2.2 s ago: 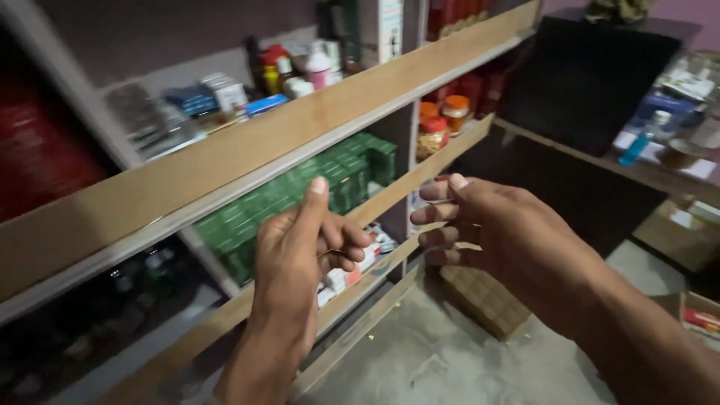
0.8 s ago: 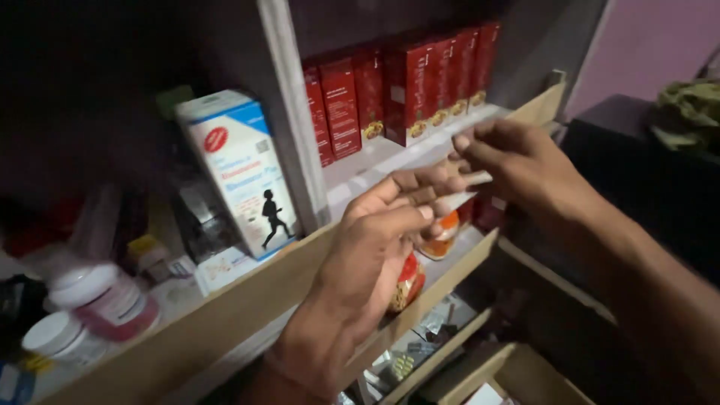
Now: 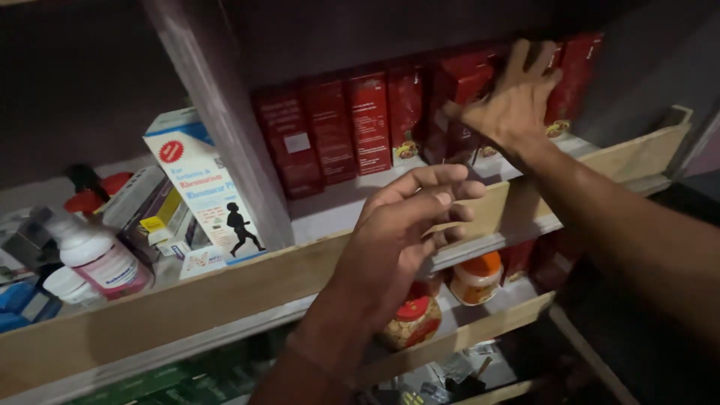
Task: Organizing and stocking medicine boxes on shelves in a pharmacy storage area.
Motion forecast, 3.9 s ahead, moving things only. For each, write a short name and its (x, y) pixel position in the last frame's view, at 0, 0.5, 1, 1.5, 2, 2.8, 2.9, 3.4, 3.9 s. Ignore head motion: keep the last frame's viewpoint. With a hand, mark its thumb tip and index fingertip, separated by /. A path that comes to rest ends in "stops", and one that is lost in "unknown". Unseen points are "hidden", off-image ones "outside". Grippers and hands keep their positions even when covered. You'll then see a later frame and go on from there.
red Iglobin syrup box: (456, 107) (471, 108) (479, 116) (509, 119) (401, 229) outside outside outside hidden
red Iglobin syrup box: (498, 84) (517, 87) (527, 96) (610, 95) (505, 155) outside hidden hidden outside
left hand: (443, 196)/(464, 174) (454, 177)/(468, 160) (468, 174)/(482, 163) (424, 154)/(442, 182) (274, 227)/(393, 183) outside unknown
right hand: (448, 111)/(516, 39) (473, 123)/(533, 39) (483, 117)/(541, 56) (518, 131)/(578, 71) (437, 310)/(481, 211) unknown

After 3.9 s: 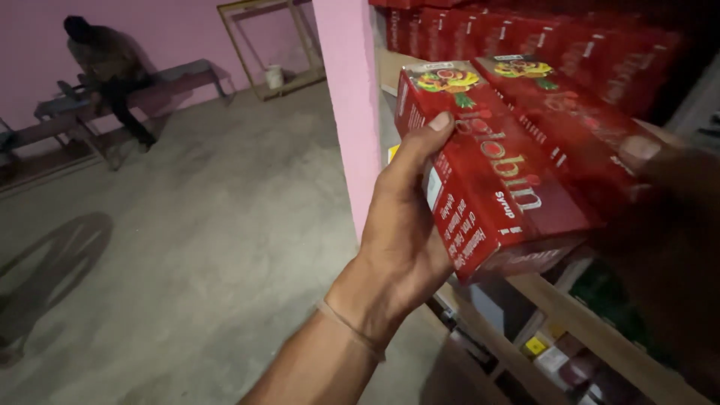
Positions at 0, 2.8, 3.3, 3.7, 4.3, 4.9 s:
red Iglobin syrup box: (484, 169) (280, 70) (269, 61) (276, 63) (290, 66) (290, 66)
red Iglobin syrup box: (574, 129) outside outside outside outside outside
left hand: (437, 119)/(478, 114) (252, 30)/(294, 51) (244, 26)/(279, 39) (255, 28)/(286, 40) (268, 31)/(301, 42) (266, 28)/(303, 43)
right hand: (603, 165)/(574, 154) outside (406, 29)/outside (399, 29)/outside (375, 23)/outside (378, 20)/outside

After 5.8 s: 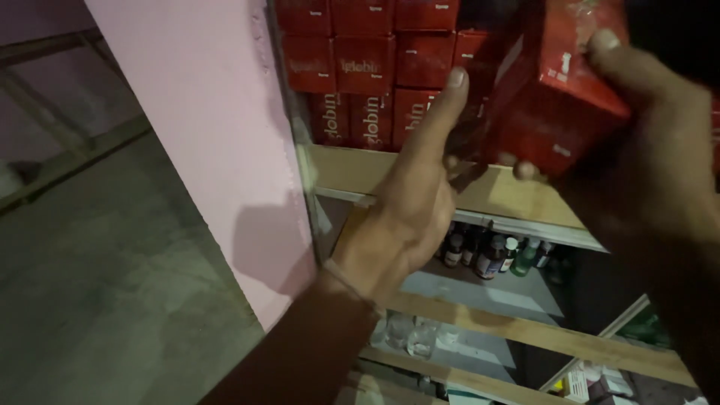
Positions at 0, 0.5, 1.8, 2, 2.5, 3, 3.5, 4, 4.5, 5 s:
red Iglobin syrup box: (554, 90) (526, 73) (515, 4) (495, 1) outside stops
left hand: (458, 87)/(492, 88) (479, 87)/(507, 100) (477, 132)/(467, 101) (464, 137)/(460, 111) (449, 137)/(452, 115) (466, 114)/(449, 80) (519, 114)/(487, 35) (544, 113)/(488, 24) (552, 111)/(486, 26) (523, 106)/(467, 31)
right hand: (610, 43)/(542, 39) (531, 54)/(536, 28) outside/(509, 25) outside/(505, 45) (484, 50)/(503, 51) (554, 5)/(544, 28) (558, 50)/(532, 47) (587, 53)/(550, 56) (655, 43)/(611, 33) (531, 12)/(542, 18)

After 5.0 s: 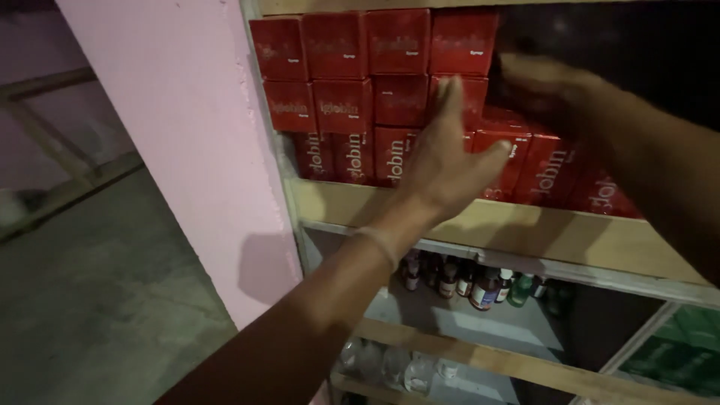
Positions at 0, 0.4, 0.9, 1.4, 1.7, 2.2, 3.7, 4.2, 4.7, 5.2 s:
left hand: (505, 148)/(448, 77) (416, 208)/(405, 160) (519, 253)/(523, 303) outside outside outside outside outside outside unknown
right hand: (513, 54)/(526, 59) (560, 116)/(554, 110) outside/(671, 303) outside unknown

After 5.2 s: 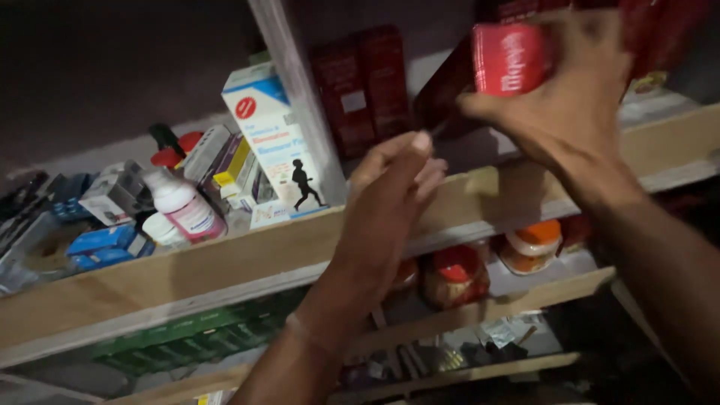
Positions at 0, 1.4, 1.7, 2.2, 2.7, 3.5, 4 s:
red Iglobin syrup box: (486, 77) outside outside outside outside outside outside
red Iglobin syrup box: (562, 51) outside outside outside outside outside outside
right hand: (475, 104)/(538, 19) outside outside outside unknown

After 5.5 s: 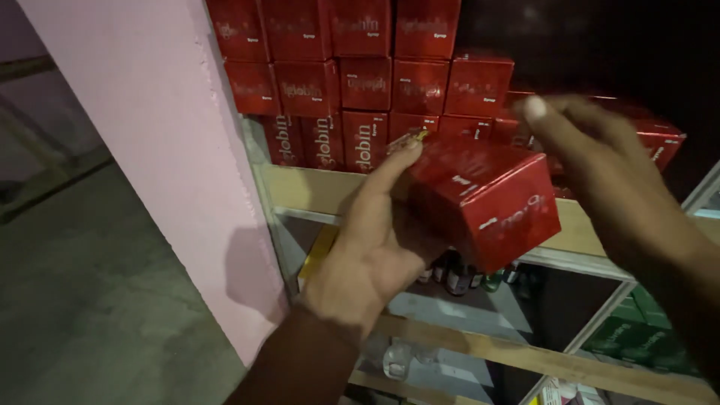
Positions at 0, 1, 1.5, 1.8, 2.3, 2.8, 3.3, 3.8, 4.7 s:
red Iglobin syrup box: (478, 197) (551, 101) (508, 89) (513, 49) (478, 37) (479, 30) (482, 32) stops
left hand: (413, 146)/(437, 143) (468, 83)/(523, 98) (447, 77)/(506, 104) (469, 82)/(507, 91) (475, 105)/(469, 94) (455, 131)/(453, 115) (415, 152)/(428, 134) (433, 155)/(453, 138) (422, 187)/(442, 178)
right hand: (526, 104)/(515, 112) (613, 97)/(543, 89) (568, 50)/(490, 64) (585, 5)/outside (494, 13)/(489, 21) (485, 8)/(484, 39) (484, 42)/(498, 61) (472, 62)/(488, 62) (463, 105)/(518, 61)

